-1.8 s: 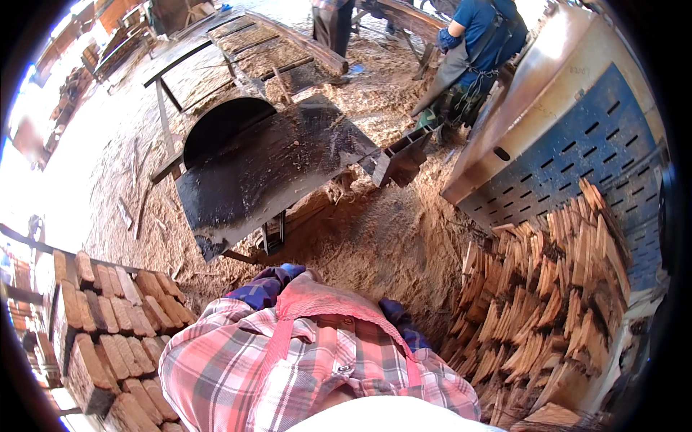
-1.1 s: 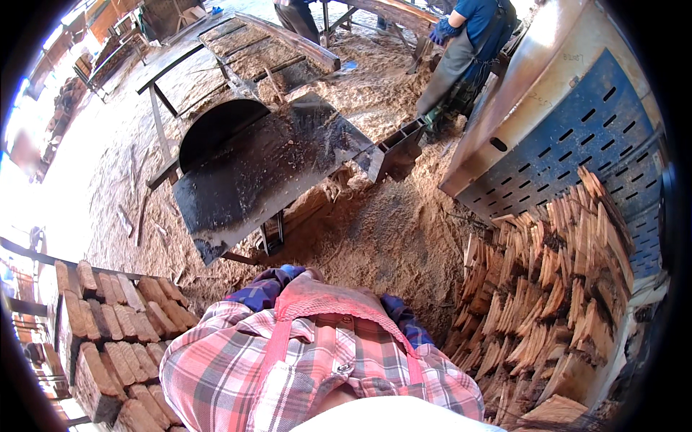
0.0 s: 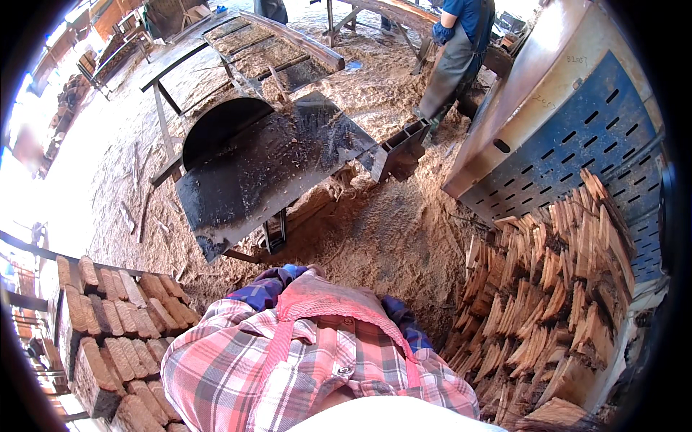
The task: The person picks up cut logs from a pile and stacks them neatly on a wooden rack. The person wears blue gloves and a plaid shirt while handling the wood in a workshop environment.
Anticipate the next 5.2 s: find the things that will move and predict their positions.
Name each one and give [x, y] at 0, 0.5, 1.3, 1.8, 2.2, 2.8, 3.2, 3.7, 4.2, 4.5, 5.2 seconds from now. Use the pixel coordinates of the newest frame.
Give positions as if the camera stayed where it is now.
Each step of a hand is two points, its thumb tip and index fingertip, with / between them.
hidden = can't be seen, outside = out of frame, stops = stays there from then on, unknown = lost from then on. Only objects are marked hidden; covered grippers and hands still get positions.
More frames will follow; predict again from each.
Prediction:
bark-edged wood slab: hidden hidden hidden [277, 98] [277, 98] [345, 88] [345, 70] [344, 76] [307, 84] [256, 114] [175, 203]
left hand: [311, 279]/[310, 278] [310, 280]/[309, 279] [313, 282]/[313, 284] [299, 279]/[299, 278] [284, 250]/[285, 249] [322, 165]/[324, 164] [372, 131]/[356, 136] [387, 130]/[357, 139] [364, 140]/[333, 151] [326, 164]/[299, 174] [229, 242]/[222, 239]
right hand: [381, 297]/[377, 299] [380, 298]/[375, 299] [378, 309]/[377, 303] [370, 303]/[369, 300] [370, 257]/[367, 257] [368, 91]/[379, 80] [369, 97]/[374, 96] [379, 99]/[376, 104] [353, 98]/[350, 111] [316, 113]/[316, 126] [235, 192]/[246, 187]

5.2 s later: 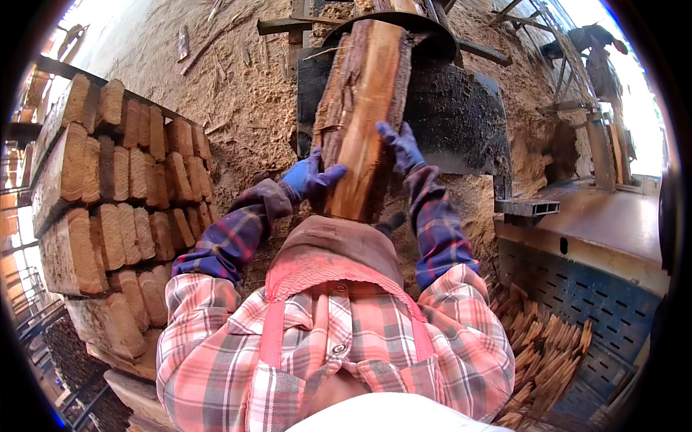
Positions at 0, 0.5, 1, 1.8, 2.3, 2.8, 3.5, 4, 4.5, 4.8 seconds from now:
bark-edged wood slab: [362, 121] [426, 300] outside hidden hidden hidden hidden hidden hidden hidden
wide sawdust-covered plank: hidden [366, 116] [366, 116] [366, 116] [366, 116] [366, 116] [366, 116] [366, 116] [366, 116] [416, 156]
bark-edged slab with orange face: hidden hidden hidden [533, 186] [509, 175] [491, 159] [463, 185] [443, 414] hidden hidden
thick plank with rough edge: hidden hidden hidden hidden [504, 170] [472, 127] [475, 168] stops
left hand: [345, 172]/[326, 154] [361, 223]/[375, 237] outside [444, 239]/[441, 233] [502, 207]/[487, 189] [480, 213]/[456, 174] [440, 237]/[428, 237] [485, 400]/[475, 409] [359, 186]/[367, 194] [383, 185]/[390, 187]
right hand: [386, 124]/[391, 120] [404, 265]/[423, 243] outside [552, 226]/[563, 223] [531, 177]/[519, 177] [511, 160]/[497, 161] [484, 196]/[478, 194] [421, 424]/[429, 421] [447, 368]/[453, 366] [430, 264]/[427, 257]

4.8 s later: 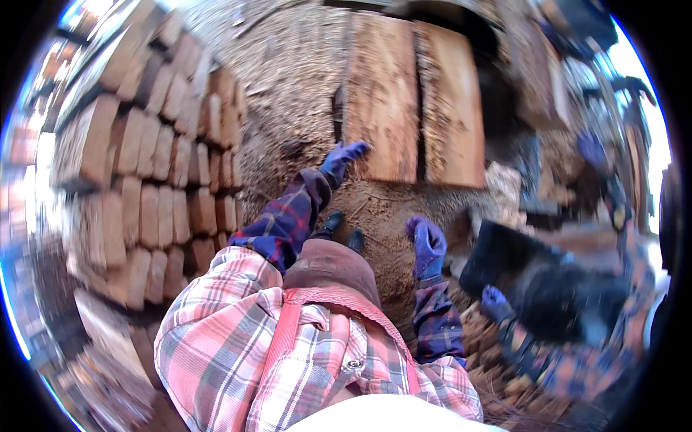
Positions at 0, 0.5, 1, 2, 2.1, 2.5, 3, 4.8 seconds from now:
wide sawdust-covered plank: [381, 99] [188, 149] hidden hidden hidden hidden hidden hidden
thick plank with rough edge: [450, 106] [450, 106] [450, 106] [315, 143] [274, 160] [138, 97] hidden hidden
left hand: [353, 143]/[364, 146] [202, 259]/[182, 230] [332, 113]/[335, 98] [261, 191]/[273, 175] [233, 221]/[233, 195] [123, 224]/[107, 198] [339, 88]/[344, 75] [375, 74]/[384, 69]
right hand: [420, 229]/[415, 222] [242, 47]/[236, 33] [310, 213]/[335, 182] [373, 187]/[352, 185] [345, 145]/[319, 144] [150, 27]/[155, 26] [282, 184]/[292, 180] [472, 178]/[460, 176]

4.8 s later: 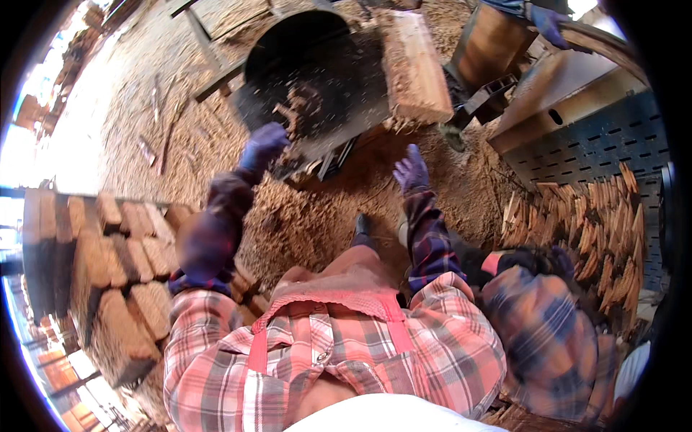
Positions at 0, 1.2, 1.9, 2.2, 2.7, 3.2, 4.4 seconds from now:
thick pale plank: [414, 65] [132, 267] hidden hidden hidden hidden hidden
left hand: [281, 142]/[284, 133] [200, 348]/[162, 328] [314, 264]/[313, 266] [361, 260]/[355, 269] [377, 244]/[379, 242] [355, 211]/[355, 215] [376, 158]/[375, 163]
right hand: [413, 148]/[406, 150] [131, 166]/[126, 167] [343, 282]/[341, 270] [430, 279]/[426, 279] [434, 302]/[434, 297] [442, 240]/[437, 246] [505, 100]/[495, 94]

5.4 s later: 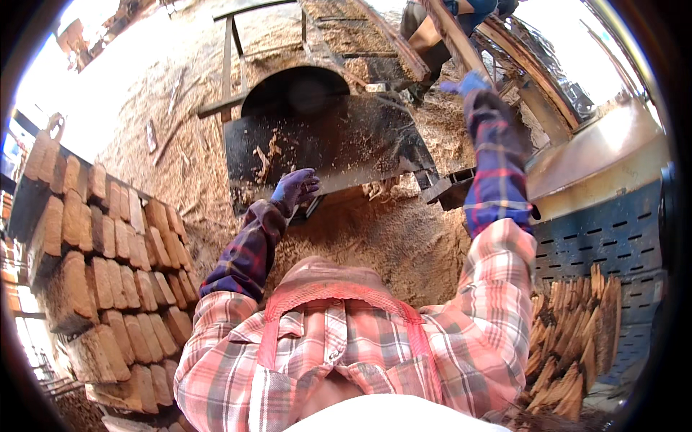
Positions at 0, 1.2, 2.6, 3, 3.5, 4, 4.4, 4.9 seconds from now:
narrow bark offcut: [460, 45] [286, 165] [437, 189] [608, 340] hidden hidden hidden hidden
left hand: [306, 171]/[312, 172] [293, 198]/[309, 206] [387, 211]/[397, 197] [459, 315]/[476, 297] [275, 269]/[272, 268] [296, 277]/[295, 272] [323, 265]/[323, 264] [299, 280]/[298, 274]
right hand: [439, 84]/[469, 73] [309, 188]/[312, 174] [430, 244]/[440, 218] [578, 327]/[577, 322] [308, 287]/[311, 273] [350, 285]/[355, 275] [360, 293]/[365, 285] [353, 290]/[357, 282]

